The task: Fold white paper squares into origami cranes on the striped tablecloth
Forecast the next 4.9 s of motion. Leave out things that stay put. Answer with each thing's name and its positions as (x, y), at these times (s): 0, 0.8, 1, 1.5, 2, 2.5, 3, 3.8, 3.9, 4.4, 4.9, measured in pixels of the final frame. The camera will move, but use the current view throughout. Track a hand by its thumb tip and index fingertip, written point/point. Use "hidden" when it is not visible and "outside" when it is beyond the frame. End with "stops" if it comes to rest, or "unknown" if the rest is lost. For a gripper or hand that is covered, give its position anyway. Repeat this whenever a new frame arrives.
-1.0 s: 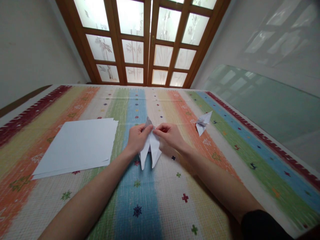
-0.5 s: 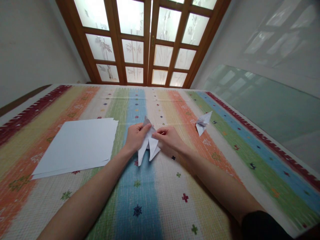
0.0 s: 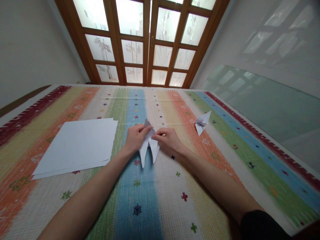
partly folded white origami paper: (149, 141) (149, 151) stops
left hand: (150, 128)/(149, 135) (142, 152)/(146, 148) (139, 155)/(147, 148) (143, 175)/(150, 153) (144, 184)/(152, 157) (141, 186)/(150, 167) (141, 152)/(141, 152) (140, 153)/(139, 154) (141, 152)/(139, 154) (140, 148)/(137, 152) (141, 150)/(150, 143)
right hand: (152, 137)/(154, 140) (155, 150)/(151, 149) (155, 153)/(150, 152) (160, 167)/(151, 161) (159, 184)/(149, 174) (162, 173)/(154, 165) (158, 150)/(153, 149) (156, 150)/(158, 151) (155, 149)/(158, 150) (154, 145)/(157, 147) (158, 145)/(160, 145)

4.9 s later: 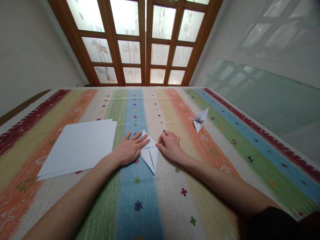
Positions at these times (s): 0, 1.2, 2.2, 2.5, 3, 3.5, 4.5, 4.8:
left hand: (140, 149)/(150, 142) (144, 149)/(147, 135) (156, 170)/(150, 147) (147, 162)/(144, 152) (148, 167)/(145, 164) (149, 162)/(147, 164) (143, 165)/(142, 168) (140, 165)/(140, 167)
right hand: (157, 143)/(159, 143) (148, 170)/(145, 151) (154, 146)/(147, 144) (154, 152)/(154, 152) (154, 162)/(157, 164) (152, 159)/(154, 160) (154, 163)/(153, 165) (153, 163)/(153, 159)

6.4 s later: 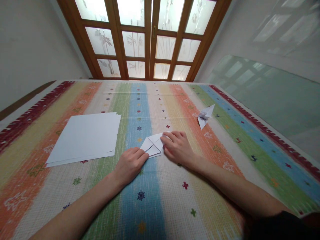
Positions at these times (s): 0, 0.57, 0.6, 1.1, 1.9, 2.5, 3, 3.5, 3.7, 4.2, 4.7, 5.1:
partly folded white origami paper: (153, 145) (152, 145) (152, 145) (153, 145) (149, 147) (149, 147) stops
left hand: (147, 157)/(146, 159) (147, 160)/(148, 159) (147, 161)/(148, 159) (148, 162)/(149, 161) (144, 159)/(145, 160) (139, 153)/(141, 157) (137, 154)/(137, 156) (136, 151)/(134, 156) (133, 149)/(131, 153) (156, 188)/(147, 156) (150, 186)/(141, 157) (157, 184)/(145, 159)
right hand: (164, 146)/(160, 140) (156, 164)/(149, 157) (156, 164)/(150, 157) (162, 152)/(161, 146) (155, 160)/(152, 151) (154, 155)/(156, 154) (152, 153)/(153, 154) (151, 146)/(156, 152) (151, 146)/(156, 151) stops

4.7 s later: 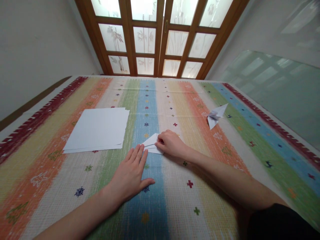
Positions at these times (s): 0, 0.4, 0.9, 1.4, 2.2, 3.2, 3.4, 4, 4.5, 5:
partly folded white origami paper: (153, 144) (153, 144) (153, 144) (152, 144) (152, 144) (157, 143) (157, 143) (160, 143) (163, 142) (158, 141)
left hand: (155, 181)/(146, 152) (161, 179)/(151, 154) (140, 149)/(139, 152) (140, 147)/(138, 151) (147, 160)/(146, 150) unknown
right hand: (157, 143)/(161, 146) (157, 143)/(160, 146) (154, 148)/(157, 149) (154, 145)/(157, 149) (154, 143)/(157, 146) (162, 142)/(165, 146) (161, 142)/(165, 146) (163, 142)/(168, 143) (164, 156)/(161, 153) (166, 146)/(162, 142)

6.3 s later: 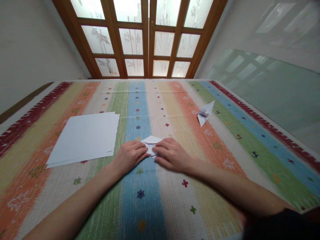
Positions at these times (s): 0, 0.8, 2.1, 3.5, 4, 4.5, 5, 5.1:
left hand: (150, 154)/(147, 152) (141, 151)/(139, 153) (146, 151)/(145, 154) (144, 146)/(140, 151) (144, 146)/(141, 151) (145, 148)/(149, 143) (144, 148)/(148, 143) (143, 147)/(144, 139)
right hand: (155, 157)/(153, 152) (149, 159)/(149, 148) (155, 153)/(155, 153) (158, 151)/(162, 153) (159, 150)/(164, 153) (167, 152)/(171, 155) (152, 172)/(149, 148) (149, 181)/(147, 150)

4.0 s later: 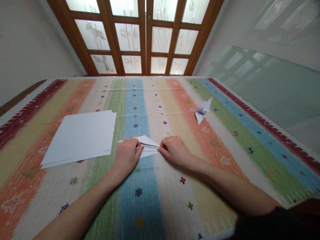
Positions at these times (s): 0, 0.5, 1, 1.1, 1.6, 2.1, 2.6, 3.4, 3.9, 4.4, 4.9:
left hand: (142, 145)/(138, 149) (142, 146)/(147, 142) (142, 146)/(146, 141) (141, 146)/(142, 138) (133, 145)/(136, 133) (145, 171)/(144, 146) (140, 166)/(141, 144) (137, 147)/(137, 134) (138, 143)/(139, 145) (143, 159)/(146, 153) (145, 153)/(144, 156)
right hand: (157, 149)/(162, 151) (165, 150)/(168, 153) (150, 170)/(147, 146) (147, 180)/(145, 149) (147, 183)/(144, 150) (149, 184)/(146, 149) (159, 180)/(155, 153) (148, 145)/(146, 138) (151, 145)/(149, 148) (155, 155)/(150, 154) (156, 152)/(158, 155)

